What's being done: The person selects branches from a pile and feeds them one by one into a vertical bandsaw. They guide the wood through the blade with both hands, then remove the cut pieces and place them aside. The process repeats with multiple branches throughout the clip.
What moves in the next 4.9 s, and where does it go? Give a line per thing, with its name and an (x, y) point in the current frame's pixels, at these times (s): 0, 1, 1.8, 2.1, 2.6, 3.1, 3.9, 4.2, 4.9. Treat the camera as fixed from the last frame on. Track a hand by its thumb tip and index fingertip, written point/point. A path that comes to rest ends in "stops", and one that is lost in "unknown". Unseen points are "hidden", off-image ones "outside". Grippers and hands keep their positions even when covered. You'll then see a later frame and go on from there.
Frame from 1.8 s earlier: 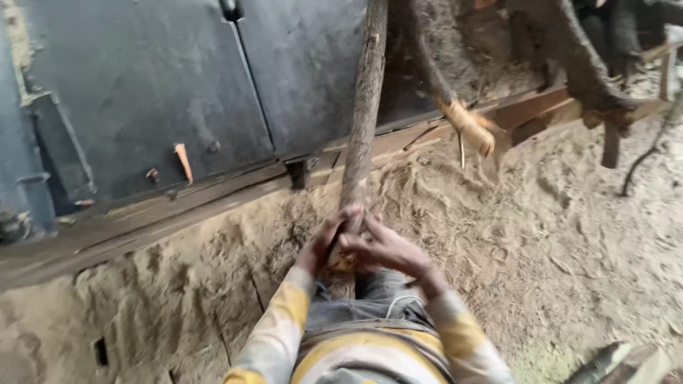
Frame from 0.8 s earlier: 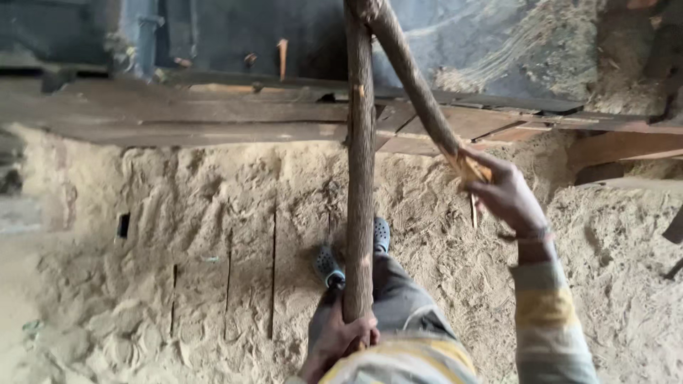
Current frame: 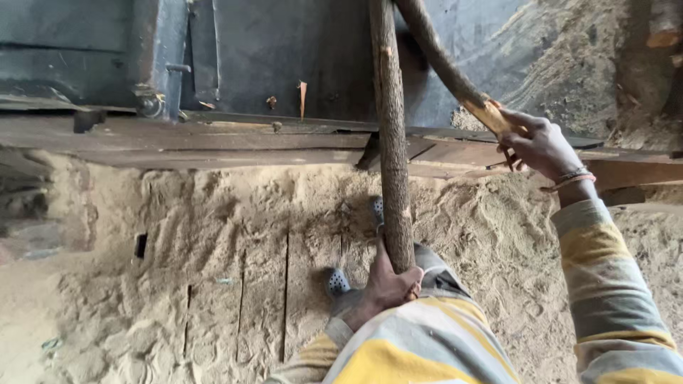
long forked branch: (392, 133) (361, 113) (364, 113) (370, 100) (371, 87) (373, 98) (380, 196) (387, 212) (408, 223)
left hand: (419, 274)/(401, 242) (367, 229)/(357, 195) (366, 217)/(359, 185) (373, 193)/(366, 170) (381, 196)/(358, 164) (383, 208)/(367, 178) (392, 373)/(376, 322) outside/(369, 345) (409, 356)/(395, 307)
right hand: (507, 139)/(503, 114) (433, 150)/(440, 121) (427, 109)/(433, 85) (430, 80)/(430, 63) (425, 57)/(431, 39) (430, 66)/(429, 70) (370, 288)/(378, 260) (374, 323)/(377, 295) (392, 295)/(417, 250)

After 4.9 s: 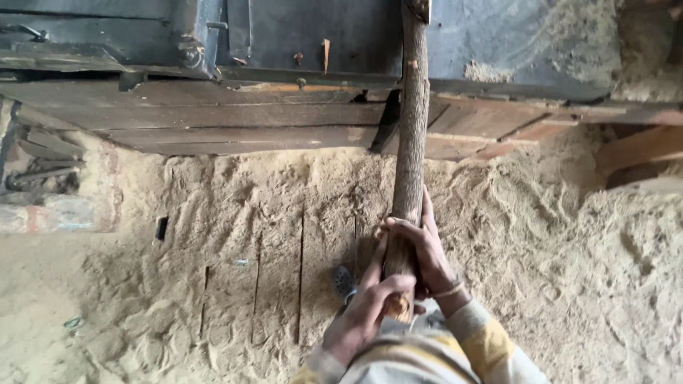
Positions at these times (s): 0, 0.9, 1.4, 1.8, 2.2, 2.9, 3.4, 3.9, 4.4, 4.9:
long forked branch: (411, 149) (374, 125) (376, 80) (383, 50) (386, 16) outside (384, 40) outside (396, 66) (390, 21)
left hand: (408, 275)/(396, 237) (371, 250)/(369, 223) (368, 203)/(365, 182) (372, 146)/(367, 135) (372, 89)/(355, 85) (359, 61)/(335, 33) (411, 180)/(378, 140) (413, 111)/(379, 69) (397, 201)/(378, 156) (399, 141)/(385, 110)
right hand: (393, 222)/(421, 182) (358, 216)/(394, 162) (356, 170)/(401, 123) (363, 113)/(406, 74) (364, 64)/(405, 32) (386, 95)/(391, 89) (375, 136)/(407, 92) (385, 59)/(422, 28) (385, 158)/(414, 113) (382, 95)/(408, 51)

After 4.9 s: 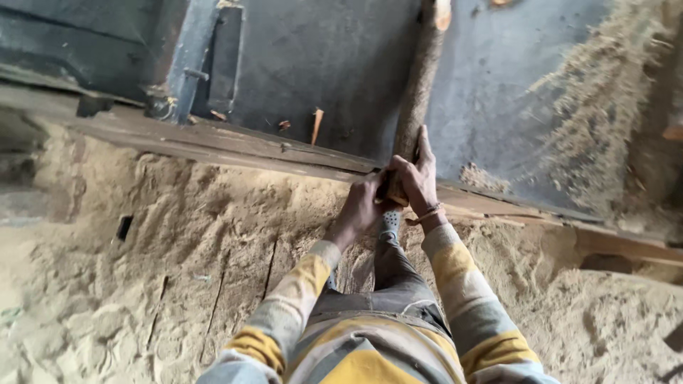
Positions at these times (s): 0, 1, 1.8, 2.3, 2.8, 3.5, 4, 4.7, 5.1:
long forked branch: (416, 101) (426, 63) (428, 29) outside outside hidden hidden hidden hidden
knobby branch with cut stubs: hidden hidden hidden outside (670, 151) (451, 189) (443, 205) (375, 184) (384, 168)
left hand: (405, 207)/(394, 173) (394, 146)/(398, 112) (390, 77)/(383, 57) (498, 156)/(494, 141) (542, 214)/(524, 193) (368, 279)/(385, 285) (389, 305)/(414, 299) (303, 264)/(318, 254) (318, 244)/(332, 241)
right hand: (395, 160)/(426, 121) (408, 146)/(427, 117) (407, 74)/(418, 52) (650, 200)/outside (609, 195)/(635, 179) (440, 226)/(446, 228) (460, 210)/(464, 185) (364, 195)/(363, 183) (375, 177)/(373, 167)

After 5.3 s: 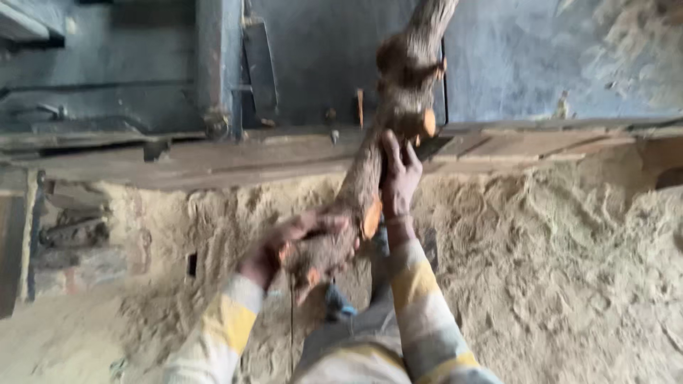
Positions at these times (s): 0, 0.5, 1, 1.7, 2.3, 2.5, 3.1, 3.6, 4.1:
knobby branch with cut stubs: (395, 117) (397, 81) (382, 60) (398, 177) (393, 139) (398, 113) (414, 55) (397, 101) (395, 91)
left hand: (342, 221)/(350, 203) (341, 171)/(353, 185) (337, 148)/(350, 172) (410, 326)/(374, 258) (404, 274)/(364, 213) (403, 251)/(366, 194) (424, 192)/(382, 144) (413, 214)/(372, 159) (390, 187)/(367, 157)
right hand: (392, 138)/(388, 128) (391, 105)/(386, 93) (380, 62)/(396, 54) (406, 229)/(425, 192) (419, 171)/(421, 164) (429, 149)/(426, 145) (445, 100)/(436, 96) (443, 107)/(458, 92) (405, 177)/(412, 163)

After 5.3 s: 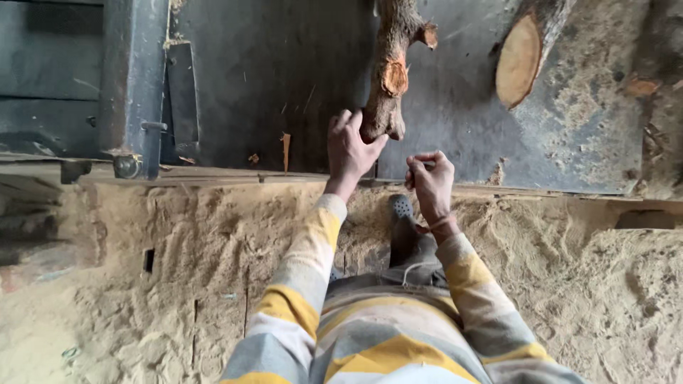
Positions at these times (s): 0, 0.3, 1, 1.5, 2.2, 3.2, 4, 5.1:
knobby branch with cut stubs: (394, 53) (390, 48) (373, 19) hidden hidden hidden hidden hidden
thick log with slanted cut end: (531, 45) (531, 45) (510, 31) (433, 122) (372, 128) (390, 35) (393, 29) (409, 51)
left hand: (382, 137)/(360, 116) (380, 116)/(360, 102) (371, 146)/(339, 124) (433, 217)/(391, 165) (402, 230)/(353, 194) (414, 75)/(360, 47) (416, 83)/(387, 57) (367, 145)/(357, 134)
right hand: (411, 161)/(416, 163) (432, 158)/(438, 160) (476, 69)/(532, 32) (397, 239)/(439, 205) (374, 269)/(404, 219) (387, 106)/(397, 83) (409, 86)/(414, 88) (415, 136)/(440, 114)

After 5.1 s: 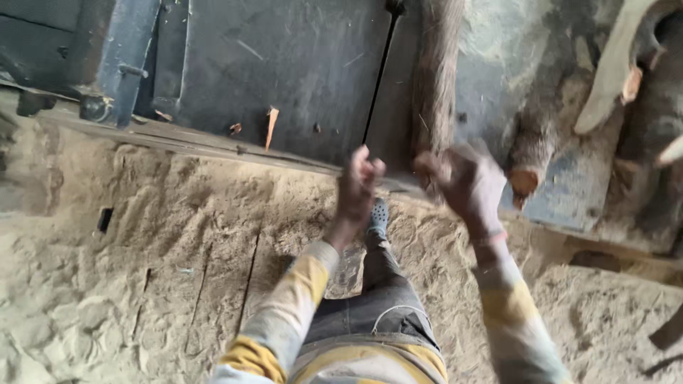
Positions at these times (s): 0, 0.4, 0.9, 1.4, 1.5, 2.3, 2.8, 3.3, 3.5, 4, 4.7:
thick log with slanted cut end: (437, 85) (399, 164) (377, 185) (392, 161) (394, 156) (402, 97) (375, 25) hidden hidden hidden hidden
reddish log with scuffed bark: hidden hidden hidden (586, 100) (586, 100) (586, 100) (554, 64) (471, 108) (412, 139) (388, 101) (390, 44)
left hand: (374, 166)/(363, 148) (353, 298)/(366, 312) (335, 349)/(344, 341) (358, 294)/(362, 286) (360, 288)/(364, 281) (368, 180)/(374, 189) (345, 31)/(357, 49) (380, 211)/(376, 181) (378, 269)/(356, 221) (368, 214)/(347, 179) (382, 103)/(366, 72)
right hand: (423, 164)/(450, 145) (349, 271)/(396, 232) (326, 325)/(373, 281) (351, 273)/(398, 232) (352, 260)/(399, 218) (366, 145)/(416, 103) (518, 79)/(582, 48) (415, 168)/(470, 148) (363, 221)/(409, 192) (353, 168)/(395, 138) (434, 84)/(458, 64)

